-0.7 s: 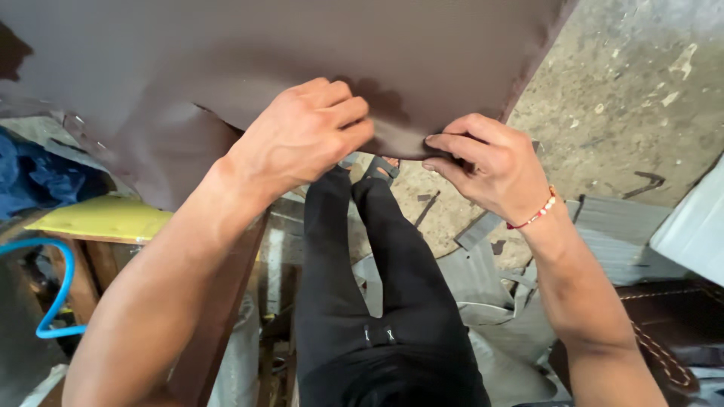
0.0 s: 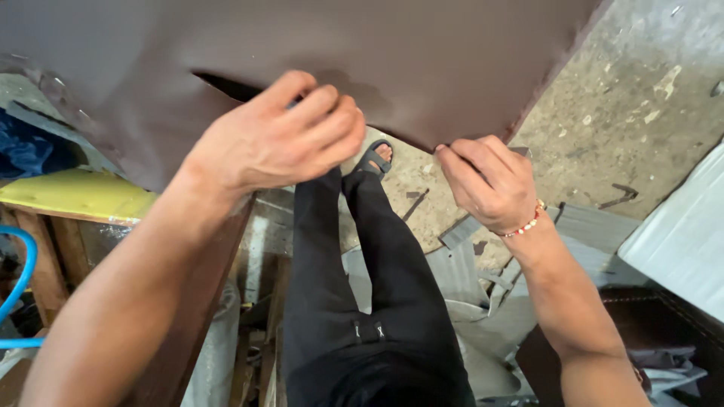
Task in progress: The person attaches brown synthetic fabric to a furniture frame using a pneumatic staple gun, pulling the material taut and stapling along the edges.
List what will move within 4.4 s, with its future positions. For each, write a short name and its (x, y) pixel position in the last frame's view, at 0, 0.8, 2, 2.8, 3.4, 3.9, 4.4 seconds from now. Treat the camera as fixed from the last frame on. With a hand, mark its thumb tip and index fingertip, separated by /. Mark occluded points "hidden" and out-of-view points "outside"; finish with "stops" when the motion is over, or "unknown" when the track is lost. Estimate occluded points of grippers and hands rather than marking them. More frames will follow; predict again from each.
brown synthetic leather fabric: (317, 51) (321, 16) (307, 15) (354, 13) outside outside outside
left hand: (338, 130)/(345, 107) (195, 69)/(195, 42) (343, 141)/(356, 119) (433, 172)/(437, 162) (429, 165)/(453, 148) (419, 162)/(448, 150) (405, 145)/(435, 119)
right hand: (444, 153)/(444, 155) (398, 141)/(403, 145) (447, 163)/(439, 144) (476, 174)/(480, 163) (485, 197)/(489, 183) (431, 146)/(470, 132) (414, 154)/(443, 143)

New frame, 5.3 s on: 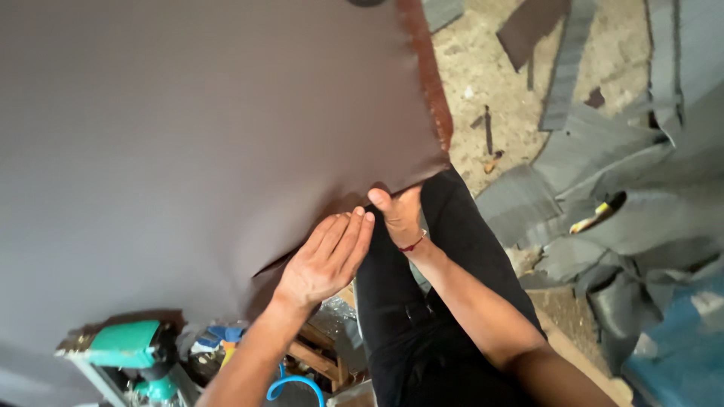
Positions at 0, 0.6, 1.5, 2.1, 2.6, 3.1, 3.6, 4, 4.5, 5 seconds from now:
brown synthetic leather fabric: (232, 147) (236, 163) (240, 178) (249, 183) (247, 179) (248, 176) (250, 177) (240, 176) (271, 162) (221, 212)
teal pneumatic staple gun: (128, 350) (125, 350) (422, 249) (421, 243) (441, 258) (449, 247) (448, 241) (433, 278) (366, 281) (363, 268)
left hand: (351, 238)/(362, 212) (177, 339)/(121, 370) (447, 250)/(431, 248) (445, 241)/(434, 243) (457, 258)/(442, 249) (466, 264)/(446, 248) (469, 261)/(456, 248) (457, 270)/(440, 269) (390, 295)/(361, 283) (384, 267)/(377, 266)
right hand: (374, 190)/(391, 157) (375, 194)/(377, 166) (365, 209)/(366, 196) (366, 220)/(366, 198) (365, 215)/(363, 194) (365, 213)/(362, 193) (366, 211)/(362, 192) (365, 209)/(361, 195) (391, 184)/(390, 173) (335, 221)/(319, 242)

